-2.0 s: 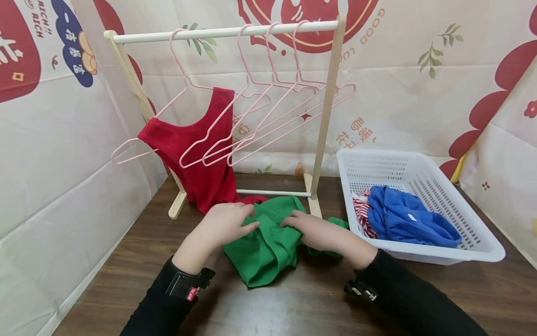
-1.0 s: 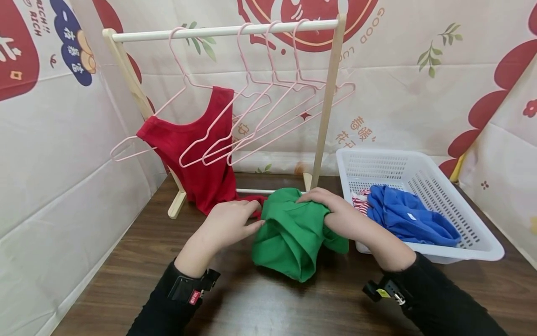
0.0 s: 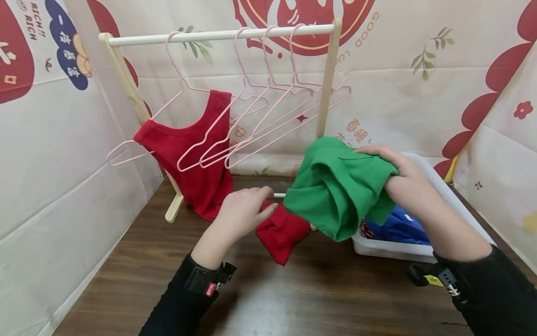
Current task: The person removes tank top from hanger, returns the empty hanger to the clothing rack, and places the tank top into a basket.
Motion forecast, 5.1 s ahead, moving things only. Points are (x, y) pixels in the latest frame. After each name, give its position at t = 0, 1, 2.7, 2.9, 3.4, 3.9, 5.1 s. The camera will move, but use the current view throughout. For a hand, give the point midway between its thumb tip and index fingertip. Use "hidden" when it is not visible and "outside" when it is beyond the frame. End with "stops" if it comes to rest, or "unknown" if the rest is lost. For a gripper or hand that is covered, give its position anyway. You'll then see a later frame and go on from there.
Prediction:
green tank top: (340, 187) (376, 155) (370, 171) stops
left hand: (281, 202) (288, 196) (290, 199) (290, 199) (284, 192) (282, 185) (252, 167)
right hand: (370, 156) (414, 128) unknown

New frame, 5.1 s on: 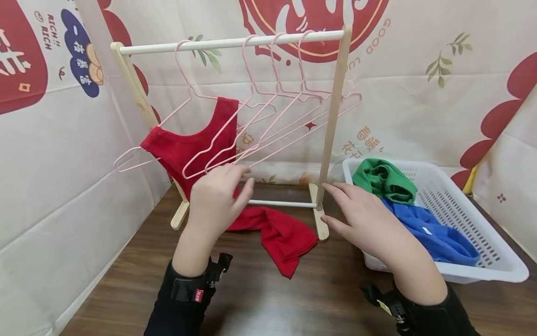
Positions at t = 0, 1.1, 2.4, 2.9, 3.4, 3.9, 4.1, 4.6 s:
red tank top: (206, 159) (206, 159) (206, 159) (210, 182) (207, 178) (210, 185) (211, 188) (214, 190)
pink wire hanger: (192, 100) (192, 100) (198, 100) (199, 97) (190, 87) (193, 99) (200, 105) (207, 113)
left hand: (258, 175) (169, 153) (167, 158) (165, 157) (158, 154) (156, 161) (158, 163) (165, 166)

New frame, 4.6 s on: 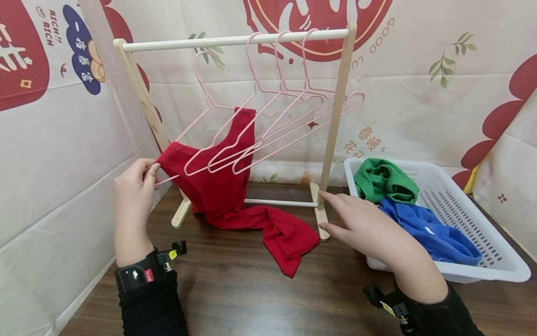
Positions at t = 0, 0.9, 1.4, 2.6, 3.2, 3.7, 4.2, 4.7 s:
red tank top: (221, 189) (229, 195) (241, 203) (258, 219) (261, 224) (263, 221) (261, 218) (263, 213)
pink wire hanger: (210, 111) (229, 141) (244, 155) (268, 180) (277, 188) (281, 185) (273, 179) (276, 163)
left hand: (167, 164) (182, 179) (191, 186) (209, 201) (215, 204) (218, 202) (218, 198) (221, 193)
right hand: (327, 209) (328, 208) (327, 207) (320, 204) (329, 224) (333, 222) (331, 207) (339, 184)

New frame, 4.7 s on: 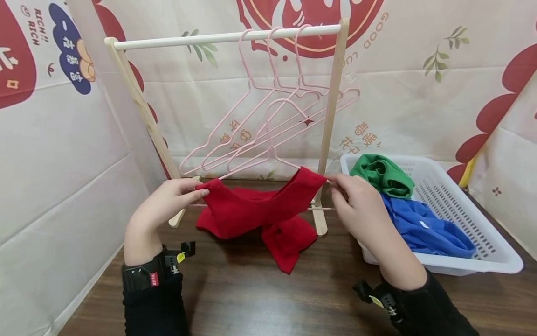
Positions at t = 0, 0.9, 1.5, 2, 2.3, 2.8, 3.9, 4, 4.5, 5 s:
red tank top: (261, 213) (267, 215) (267, 216) (268, 213) (268, 211) (268, 211) (269, 217) (269, 220) (271, 231) (272, 231)
pink wire hanger: (274, 163) (299, 162) (313, 167) (319, 166) (323, 166) (328, 167) (326, 167) (324, 168) (313, 174) (314, 171)
left hand: (218, 194) (226, 193) (237, 194) (237, 182) (231, 176) (225, 175) (224, 183) (226, 184) (239, 193) (235, 188)
right hand: (336, 183) (344, 179) (338, 176) (348, 172) (353, 173) (358, 174) (356, 174) (355, 175) (345, 179) (343, 179)

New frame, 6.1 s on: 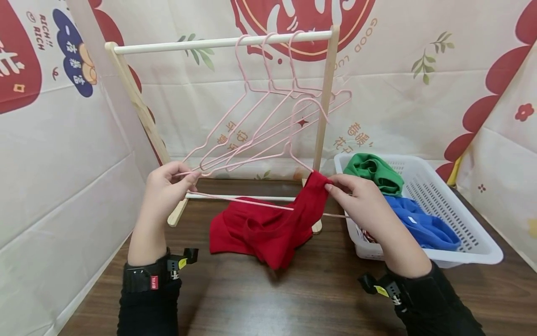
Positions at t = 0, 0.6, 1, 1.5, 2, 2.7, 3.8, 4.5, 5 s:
pink wire hanger: (289, 161) (274, 152) (270, 152) (255, 149) (249, 148) (228, 129) (195, 102) (157, 106) (125, 107)
left hand: (206, 177) (190, 176) (184, 177) (171, 178) (165, 178) (157, 173) (145, 171) (118, 181) (102, 190)
right hand: (333, 184) (338, 182) (339, 182) (341, 183) (343, 186) (346, 190) (329, 197) (326, 198) (326, 200)

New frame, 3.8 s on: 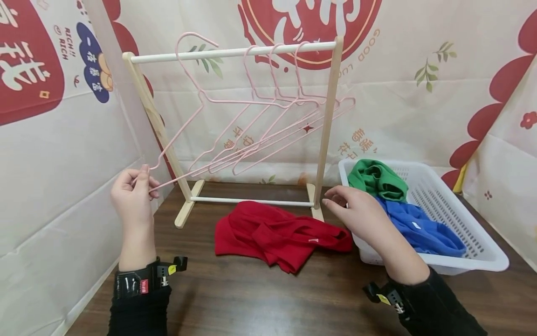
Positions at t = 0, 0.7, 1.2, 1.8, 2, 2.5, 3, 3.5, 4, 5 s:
pink wire hanger: (206, 107) (170, 111) (140, 112) (160, 116) (173, 114) (185, 99) (200, 95) (215, 96) (227, 103) (234, 102)
left hand: (157, 172) (132, 182) (115, 190) (126, 187) (133, 181) (143, 167) (155, 154) (166, 146) (174, 147) (173, 150)
right hand: (333, 200) (330, 201) (330, 203) (327, 208) (325, 210) (321, 214) stops

